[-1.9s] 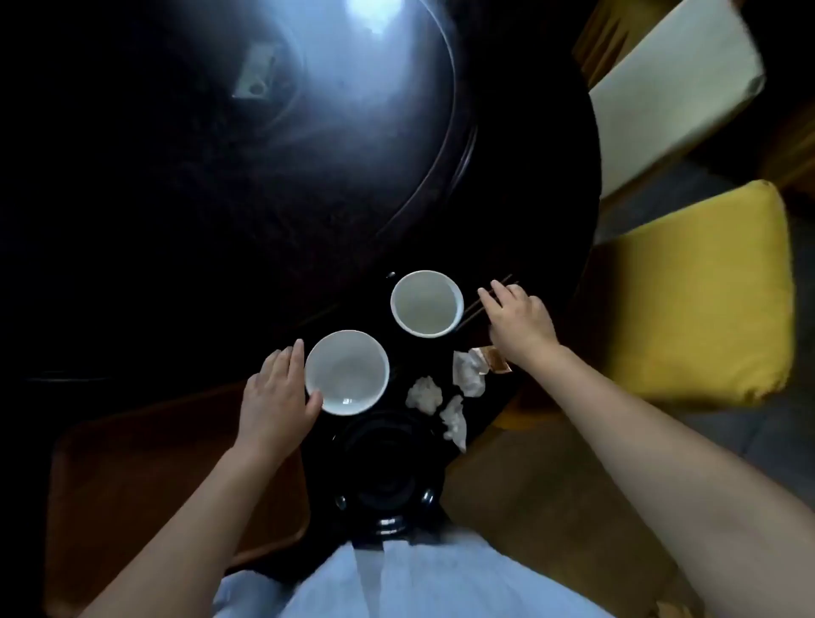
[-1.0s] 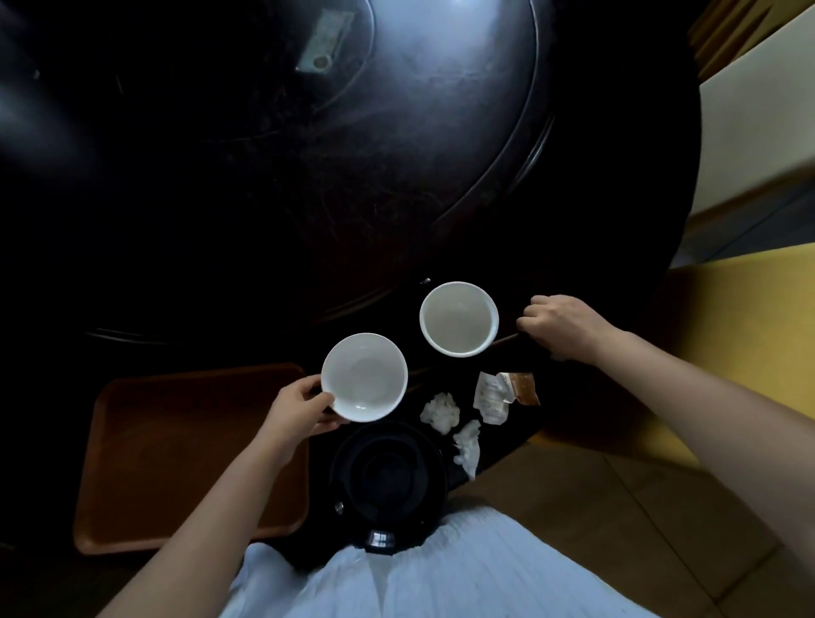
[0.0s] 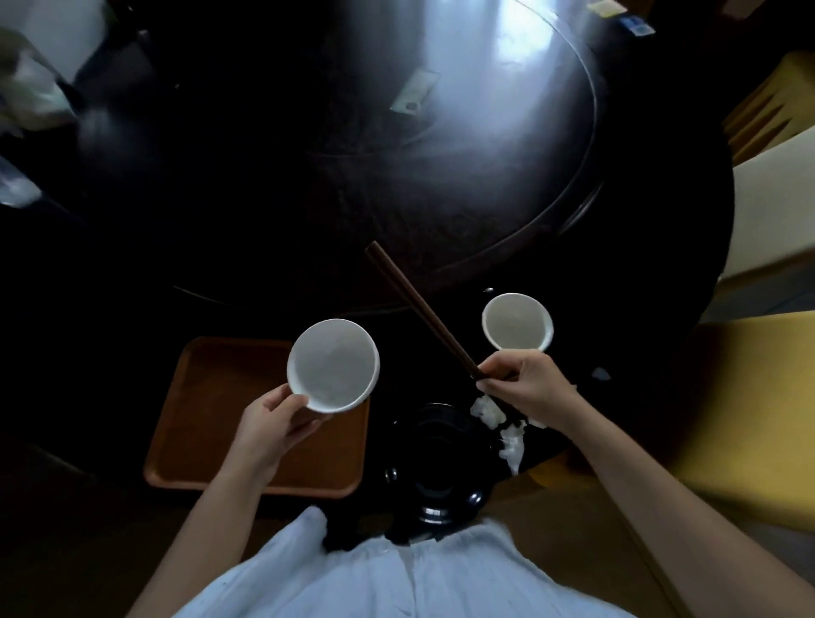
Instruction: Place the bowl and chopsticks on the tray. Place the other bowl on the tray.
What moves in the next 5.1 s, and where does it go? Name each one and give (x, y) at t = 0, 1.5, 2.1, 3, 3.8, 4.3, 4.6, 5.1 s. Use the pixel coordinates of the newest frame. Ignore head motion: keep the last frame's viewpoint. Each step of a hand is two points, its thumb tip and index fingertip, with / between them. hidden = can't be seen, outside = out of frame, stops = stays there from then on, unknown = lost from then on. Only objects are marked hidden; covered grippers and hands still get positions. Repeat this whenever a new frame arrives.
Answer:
white bowl: (334, 366) (209, 383) (212, 379) (211, 371) stops
dark wooden chopsticks: (427, 313) (282, 348) (278, 348) (298, 351) stops
black saucer: (439, 459) (439, 459) (439, 459) (439, 459) (439, 459) (439, 460) (427, 455) (383, 402)
left hand: (307, 395)/(315, 381) (175, 404)/(186, 394) (175, 399)/(186, 390) (208, 449)/(219, 445) (406, 450)/(406, 390) (393, 436)/(393, 411) (382, 444)/(390, 438) (341, 424)/(344, 418)
right hand: (477, 386)/(474, 383) (329, 361)/(323, 360) (311, 354)/(316, 356) (322, 420)/(327, 408) (517, 375)/(526, 337) (526, 356)/(527, 360) (532, 349)/(541, 334) (535, 344)/(532, 334)

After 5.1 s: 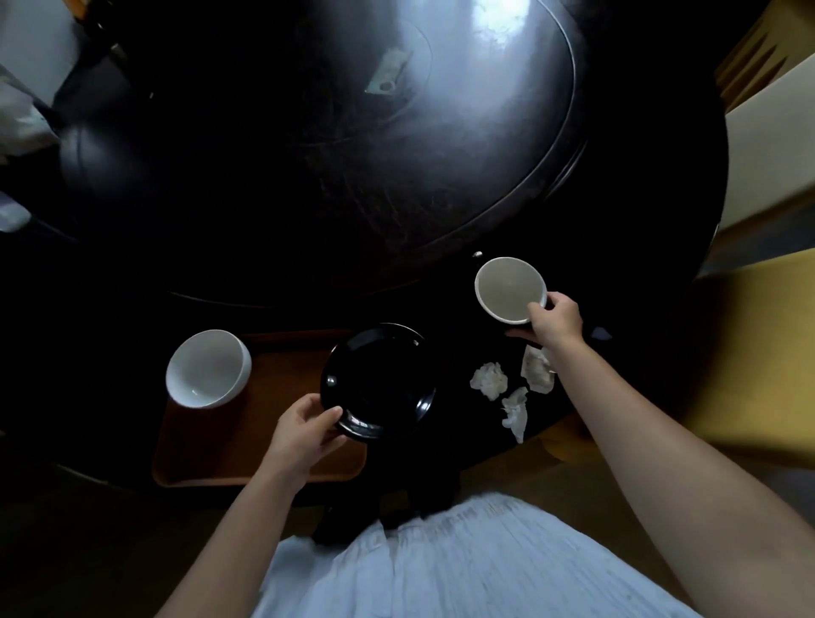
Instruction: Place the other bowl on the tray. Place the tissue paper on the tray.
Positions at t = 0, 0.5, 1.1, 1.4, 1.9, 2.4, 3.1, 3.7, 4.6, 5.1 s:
black cup with white interior: (511, 291) (442, 306) (358, 351) (311, 375) (294, 373) stops
black saucer: (379, 381) (308, 381) (305, 382) (301, 391) (306, 381) stops
round crumpled tissue: (489, 380) (489, 380) (489, 380) (489, 380) (489, 380) (489, 380) (489, 380) (489, 380) (504, 390) (488, 387)
left hand: (339, 408)/(342, 401) (281, 416)/(279, 412) (271, 419)/(265, 415) (266, 420)/(263, 418) (267, 419)/(261, 418) (266, 413)/(260, 409) (283, 445)/(285, 447) (511, 429)/(495, 368) (507, 412)/(510, 401) (498, 406)/(502, 390)
right hand: (530, 310)/(527, 300) (466, 323)/(458, 309) (383, 357)/(379, 329) (340, 374)/(332, 347) (296, 379)/(311, 325) (281, 415)/(274, 332) (346, 403)/(355, 377) (523, 381)/(540, 333) (556, 376)/(554, 376) (554, 368)/(553, 365)

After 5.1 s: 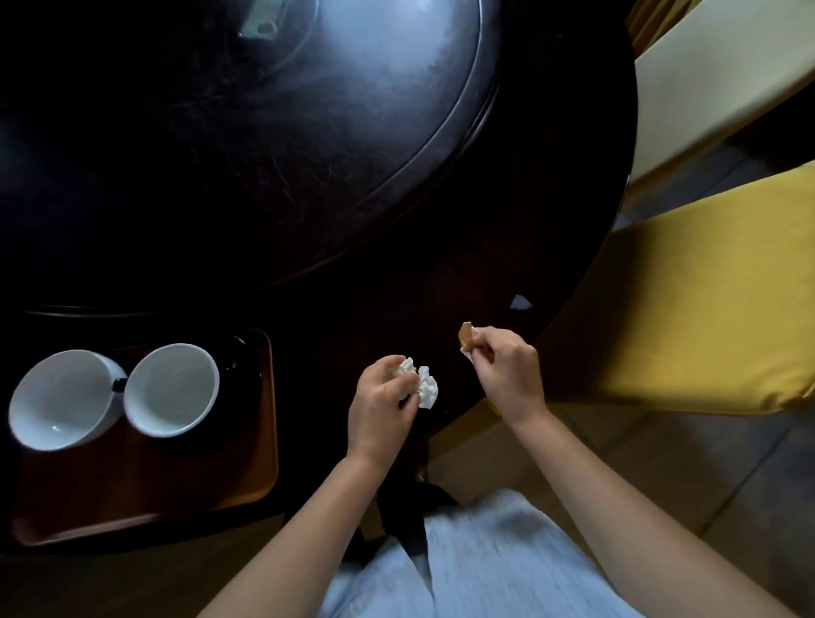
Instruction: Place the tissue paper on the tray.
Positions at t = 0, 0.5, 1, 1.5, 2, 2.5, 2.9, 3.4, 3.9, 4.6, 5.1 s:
round crumpled tissue: (406, 376) (234, 459) (121, 481) (133, 471) (121, 473) stops
narrow crumpled tissue: (427, 389) (262, 466) (138, 495) (142, 489) (128, 497) (127, 501) (132, 508) (268, 487) (536, 360) (522, 303) (529, 312)
brown and white wrapper: (467, 339) (305, 418) (188, 468) (216, 473) (232, 467) stops
left hand: (417, 395)/(420, 378) (255, 483)/(250, 458) (130, 509)/(132, 484) (136, 501)/(141, 476) (102, 535)/(89, 478) (111, 536)/(85, 479) (106, 536)/(88, 477) (175, 513)/(192, 483) (355, 403)/(341, 361) stops
right hand: (472, 348)/(469, 346) (326, 429)/(306, 414) (188, 470)/(200, 474) (224, 489)/(214, 468) (152, 530)/(136, 489) (133, 510)/(139, 498) (150, 508)/(142, 510) (273, 486)/(273, 476) (539, 366)/(542, 351) (533, 297)/(531, 292) (540, 310)/(534, 306)

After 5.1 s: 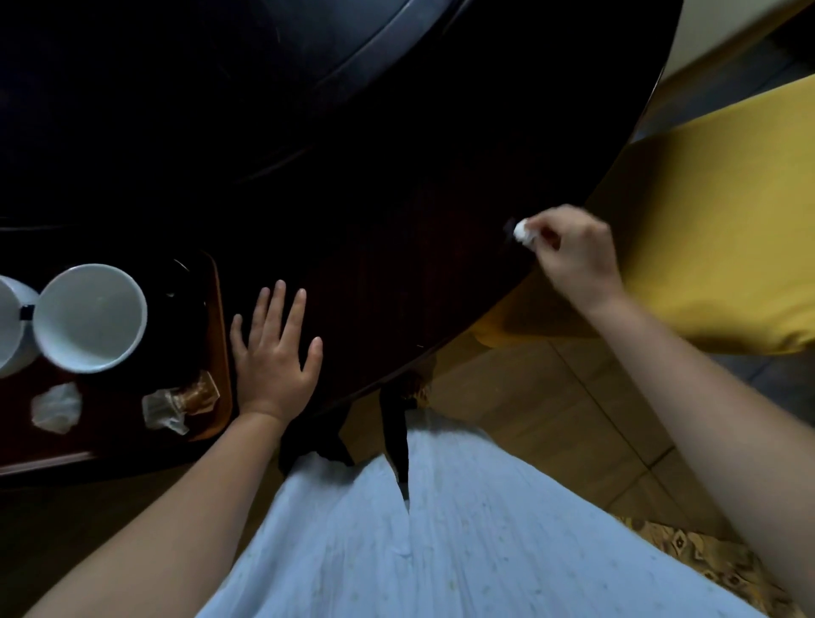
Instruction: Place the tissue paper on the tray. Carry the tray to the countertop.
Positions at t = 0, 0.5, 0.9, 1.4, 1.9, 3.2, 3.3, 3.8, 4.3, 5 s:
narrow crumpled tissue: (523, 233) (498, 262) (473, 342) (416, 355) (418, 366) (118, 418) (107, 425) (102, 416) (113, 415) (113, 415)
left hand: (316, 336)/(299, 292) (315, 336)/(300, 292) (316, 336)/(299, 292) (317, 336)/(299, 292) (317, 337)/(300, 293) outside outside (1, 445)/outside outside outside
right hand: (537, 232)/(530, 227) (512, 263)/(501, 265) (485, 350)/(475, 340) (427, 364)/(414, 355) (429, 371)/(418, 362) (130, 429)/(105, 425) (121, 433)/(96, 433) (105, 442)/(95, 431) (200, 396)/(206, 357) (227, 338)/(234, 323)

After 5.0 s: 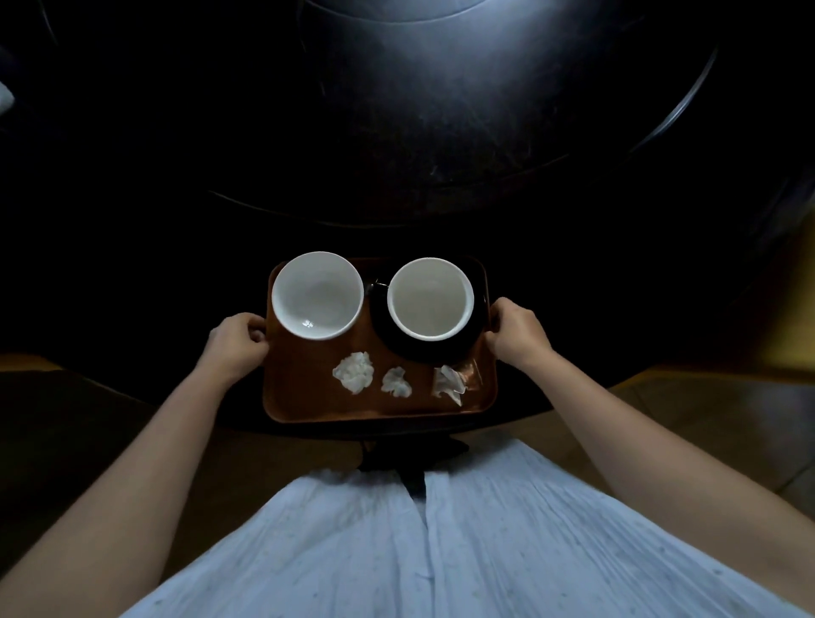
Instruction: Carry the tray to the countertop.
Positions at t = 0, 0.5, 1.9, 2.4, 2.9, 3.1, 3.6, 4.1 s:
white bowl: (317, 296) (327, 299) (513, 409) outside outside outside outside outside
black cup with white interior: (430, 298) (444, 301) (615, 561) outside outside outside outside hidden
black saucer: (429, 313) (440, 316) (582, 546) outside outside outside outside outside
round crumpled tissue: (354, 372) (363, 379) (454, 500) outside outside outside outside outside
narrow crumpled tissue: (396, 382) (408, 389) (473, 550) outside outside outside outside outside
brown and white wrapper: (456, 382) (471, 387) outside outside outside outside outside outside
brown rectangular tray: (381, 339) (391, 344) (508, 506) outside outside outside outside outside
left hand: (263, 347)/(267, 330) (276, 357)/(283, 333) (402, 381)/(450, 396) (448, 558)/(492, 606) outside outside outside outside
right hand: (490, 331)/(492, 319) (503, 336)/(501, 323) outside outside outside outside outside outside

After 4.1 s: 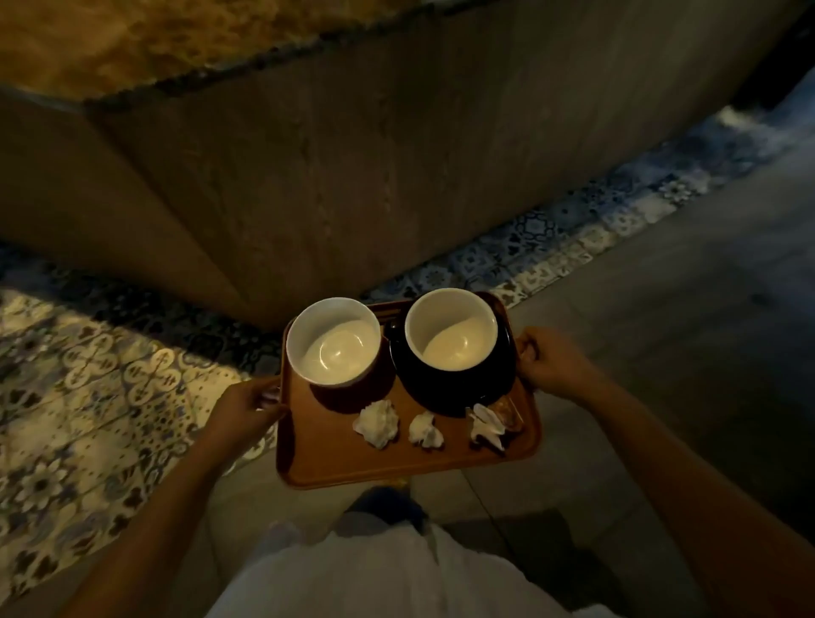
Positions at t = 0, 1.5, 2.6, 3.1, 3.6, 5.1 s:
white bowl: (334, 342) (479, 78) outside outside outside outside
black cup with white interior: (451, 330) (549, 66) outside outside outside outside
black saucer: (452, 349) (549, 84) outside outside outside outside
round crumpled tissue: (377, 423) (510, 134) outside outside outside outside
narrow crumpled tissue: (425, 431) (538, 141) outside outside outside outside
brown and white wrapper: (494, 424) (580, 131) outside outside outside outside
brown rectangular tray: (406, 389) (525, 110) outside outside outside outside
left hand: (282, 410)/(298, 386) (451, 129)/(457, 112) outside outside outside outside
right hand: (518, 355)/(520, 357) (589, 88)/(597, 76) outside outside outside outside

